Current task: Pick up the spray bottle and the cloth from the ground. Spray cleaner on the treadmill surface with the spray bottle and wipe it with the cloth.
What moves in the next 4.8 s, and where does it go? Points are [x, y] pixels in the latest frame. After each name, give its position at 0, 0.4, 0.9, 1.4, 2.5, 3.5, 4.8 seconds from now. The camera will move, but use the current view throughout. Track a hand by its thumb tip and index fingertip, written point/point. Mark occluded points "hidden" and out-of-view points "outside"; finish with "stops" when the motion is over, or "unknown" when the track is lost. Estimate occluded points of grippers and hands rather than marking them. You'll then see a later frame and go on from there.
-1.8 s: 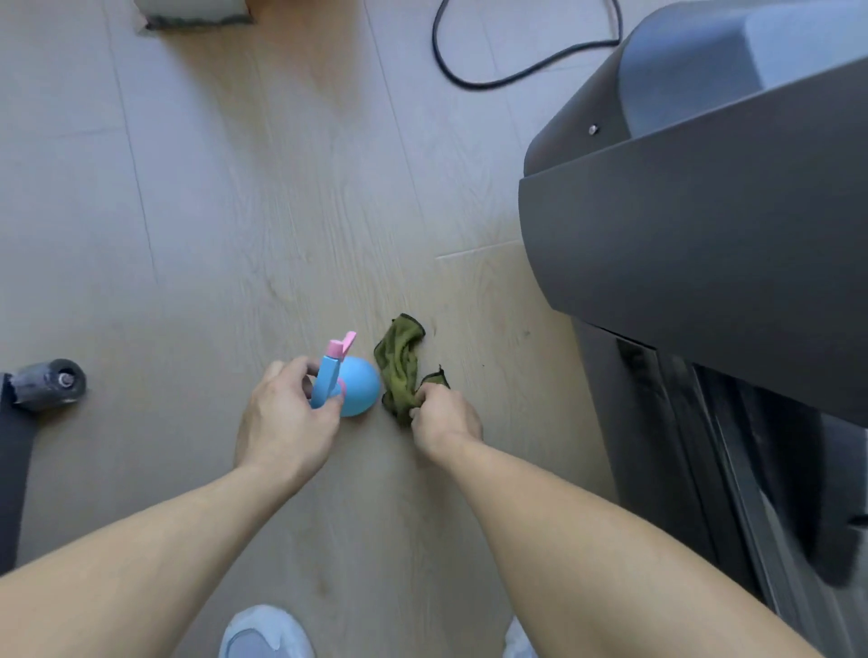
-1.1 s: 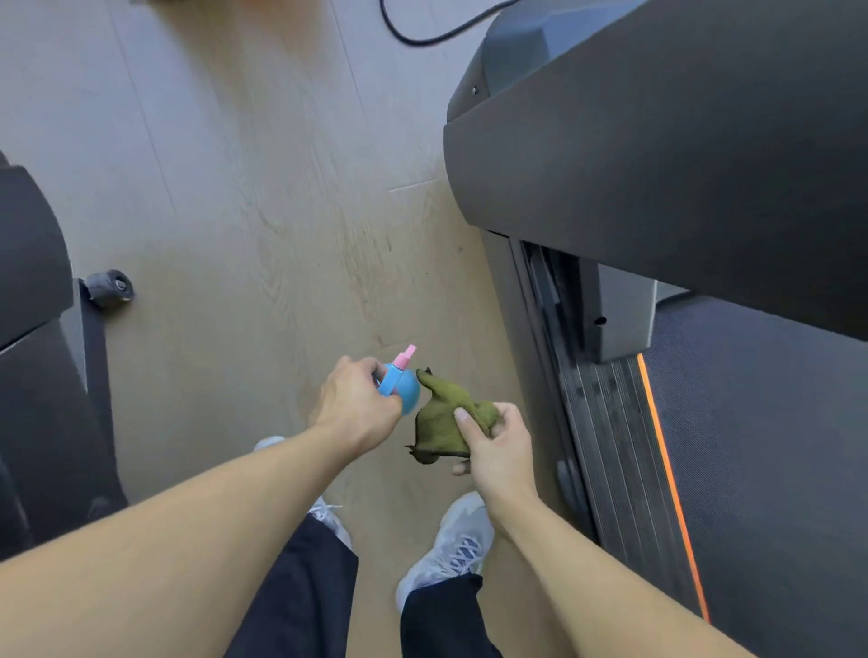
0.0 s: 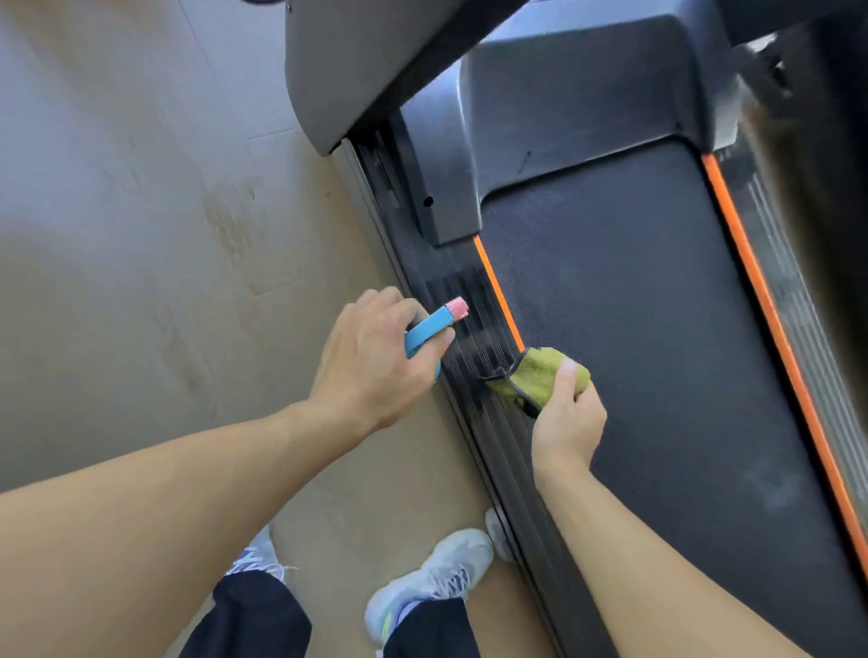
blue and pink spray bottle: [423, 339] [542, 323] [592, 307] [558, 248] [544, 245] [549, 203] [582, 189]
olive green cloth: [537, 379] [595, 358] [590, 348] [628, 305] [558, 302] [523, 260] [597, 224]
left hand: [445, 326]/[418, 347] [580, 284]/[546, 297] [627, 302]/[643, 285] [629, 245]/[620, 243] [625, 212]/[603, 210] [596, 169]/[574, 185] [647, 161]/[632, 169]
right hand: [576, 364]/[552, 365] [608, 352]/[609, 359] [585, 345]/[623, 325] [627, 306]/[649, 288] [562, 304]/[559, 282] [523, 261]/[529, 243] [600, 223]/[608, 208]

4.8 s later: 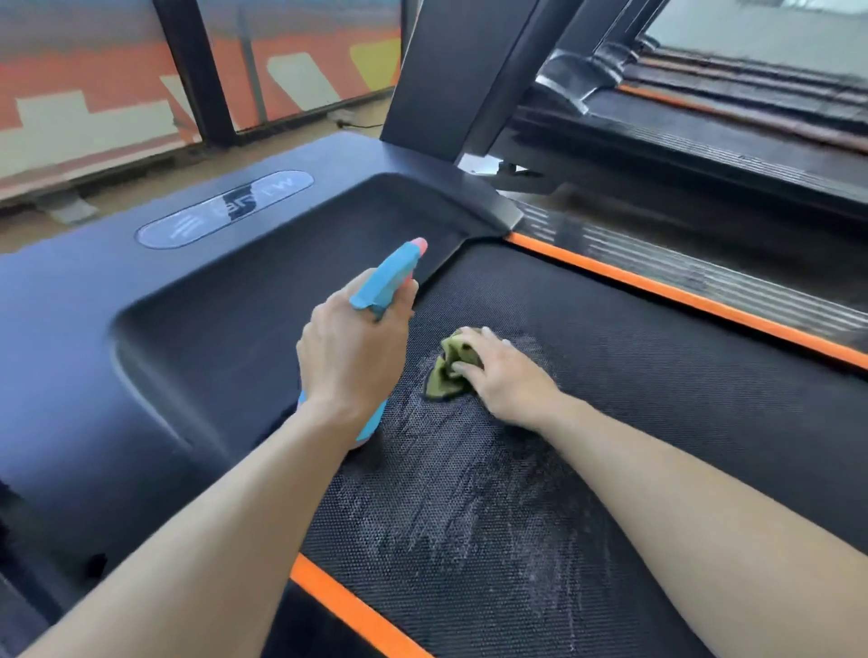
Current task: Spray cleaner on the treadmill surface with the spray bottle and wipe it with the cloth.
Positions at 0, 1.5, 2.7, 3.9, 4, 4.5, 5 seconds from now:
blue and pink spray bottle: [364, 355] [427, 408] [371, 443] [357, 448] [387, 457] [465, 541] [434, 481]
olive green cloth: [454, 366] [541, 522] [494, 499] [574, 442] [674, 430] [688, 532] [564, 642]
left hand: [406, 272]/[406, 292] [554, 397]/[518, 396] [458, 362]/[436, 390] [434, 395]/[472, 368] [469, 414]/[503, 405] [564, 591]/[583, 563] [512, 484]/[551, 475]
right hand: [454, 364]/[450, 343] [545, 542]/[528, 498] [479, 522]/[473, 478] [578, 450]/[561, 424] [677, 438]/[665, 412] [685, 537]/[669, 516] outside

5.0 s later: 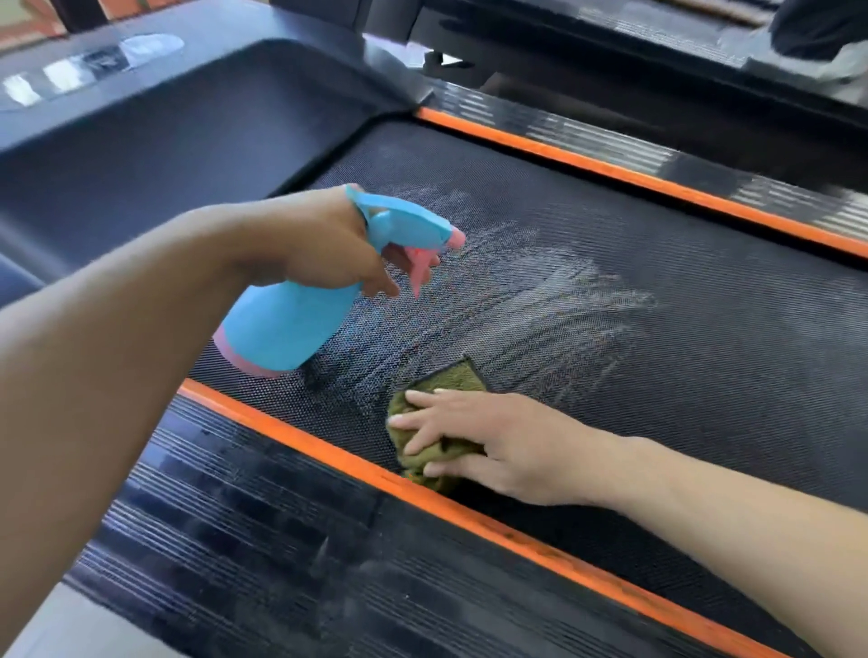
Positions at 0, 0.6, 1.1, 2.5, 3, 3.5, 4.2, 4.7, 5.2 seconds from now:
blue and pink spray bottle: [309, 298] [326, 322] [398, 319] [355, 220] [391, 211] [364, 205] [383, 215] [372, 227] [275, 243]
olive green cloth: [437, 421] [514, 365] [569, 327] [496, 218] [530, 190] [484, 169] [497, 201] [458, 309] [433, 370]
left hand: [385, 298]/[420, 286] [432, 299]/[437, 289] [487, 258]/[474, 263] [415, 169]/[437, 149] [446, 142]/[434, 145] [390, 130]/[385, 119] [429, 125]/[418, 140] [408, 153]/[419, 160] [333, 152]/[347, 171]
right hand: [427, 468]/[411, 451] [496, 388]/[487, 364] [543, 331]/[545, 313] [493, 217]/[486, 211] [521, 183]/[526, 183] [487, 164]/[493, 161] [497, 197]/[498, 186] [446, 312]/[429, 287] [444, 371]/[411, 356]

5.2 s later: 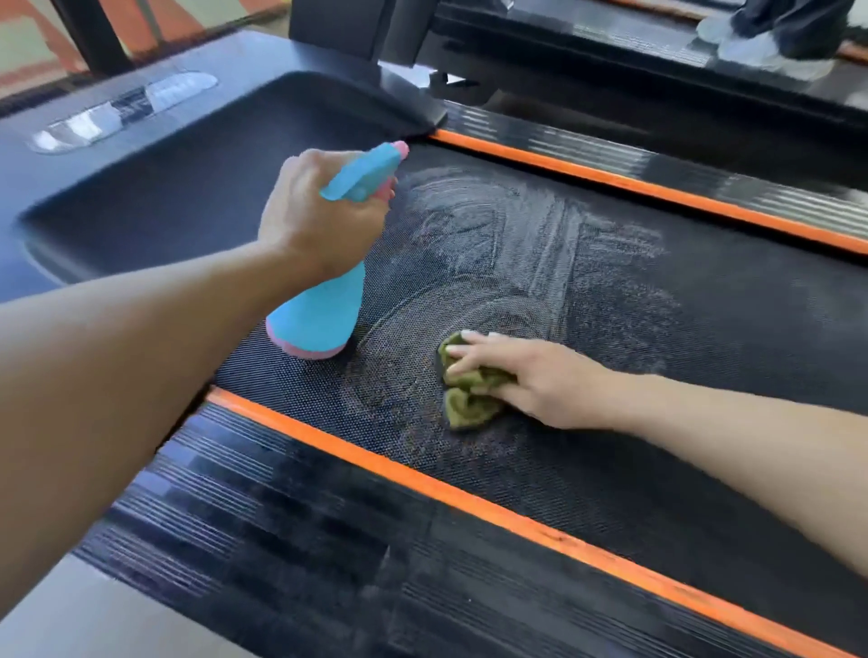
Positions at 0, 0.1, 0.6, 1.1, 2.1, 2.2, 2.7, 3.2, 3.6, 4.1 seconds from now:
blue and pink spray bottle: [330, 267] [357, 275] [538, 324] [552, 325] [679, 342] [689, 346] [736, 325] [731, 328] [727, 327] [747, 340]
olive green cloth: [472, 381] [517, 314] [754, 422] [580, 448] outside outside [778, 456] [806, 358] [819, 346] [782, 362]
left hand: [385, 183]/[393, 198] [425, 202]/[425, 210] [642, 279]/[637, 283] [647, 280]/[624, 274] [770, 326]/[744, 307] [786, 327]/[755, 303] outside/[823, 280] [838, 310]/[811, 302] [818, 314]/[807, 312] [861, 304]/[831, 279]
right hand: [483, 382]/[451, 368] [512, 319]/[494, 302] [750, 432]/[729, 391] [588, 454]/[554, 414] outside outside [784, 450]/[748, 410] [817, 351]/[797, 325] [827, 345]/[804, 327] [786, 346]/[792, 361]

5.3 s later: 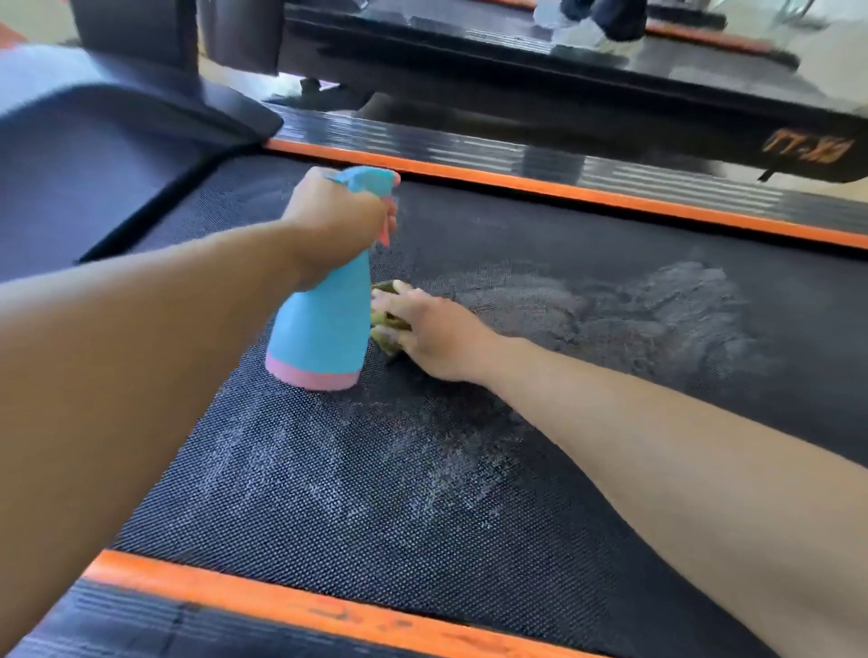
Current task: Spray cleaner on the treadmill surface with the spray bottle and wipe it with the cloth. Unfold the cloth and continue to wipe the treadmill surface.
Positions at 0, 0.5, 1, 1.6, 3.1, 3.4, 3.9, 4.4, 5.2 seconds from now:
blue and pink spray bottle: [330, 292] [353, 300] [361, 304] [324, 257] stops
olive green cloth: [391, 319] [453, 312] [549, 301] [556, 293] [588, 334] [563, 337] [587, 213] [538, 362] [539, 356]
left hand: [372, 221]/[402, 199] [419, 225]/[431, 228] [442, 224]/[434, 223] [343, 179]/[347, 191] [561, 257]/[574, 268] [523, 242]/[533, 260] [519, 140]/[525, 164] [512, 362]/[496, 368] [455, 338]/[463, 336]
right hand: [388, 324]/[377, 307] [447, 320]/[435, 296] [598, 275]/[580, 260] [571, 243]/[565, 253] [595, 220]/[592, 240] [549, 294]/[542, 293] [672, 124]/[664, 112] [561, 346]/[553, 317] [546, 363]/[562, 318]

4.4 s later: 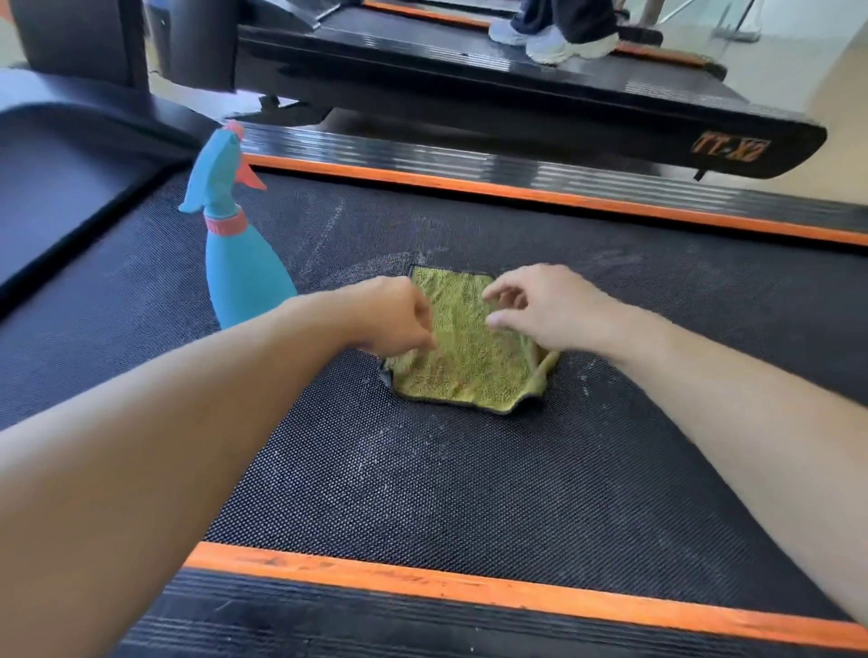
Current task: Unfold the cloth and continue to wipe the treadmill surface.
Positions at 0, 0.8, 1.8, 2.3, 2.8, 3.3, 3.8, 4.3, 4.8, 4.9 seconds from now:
blue and pink spray bottle: [240, 248] [240, 248] [240, 248] [240, 248] [240, 248] [240, 248] [319, 254] [401, 247] stops
olive green cloth: [464, 339] [468, 336] [452, 361] [463, 346] [457, 304] [465, 297] [505, 311] [535, 281] stops
left hand: [439, 340]/[426, 347] [389, 322]/[400, 322] [413, 335]/[429, 342] [398, 296]/[417, 284] [390, 246]/[400, 219] [254, 193]/[103, 135] [388, 180]/[374, 188] [475, 193]/[450, 197] [451, 206]/[432, 189] [449, 197]/[422, 189]
right hand: [482, 323]/[478, 299] [471, 340]/[490, 301] [440, 344]/[449, 340] [437, 346]/[432, 322] [443, 316]/[446, 287] [461, 288]/[460, 268] [499, 300]/[494, 278] [536, 267]/[536, 252] stops

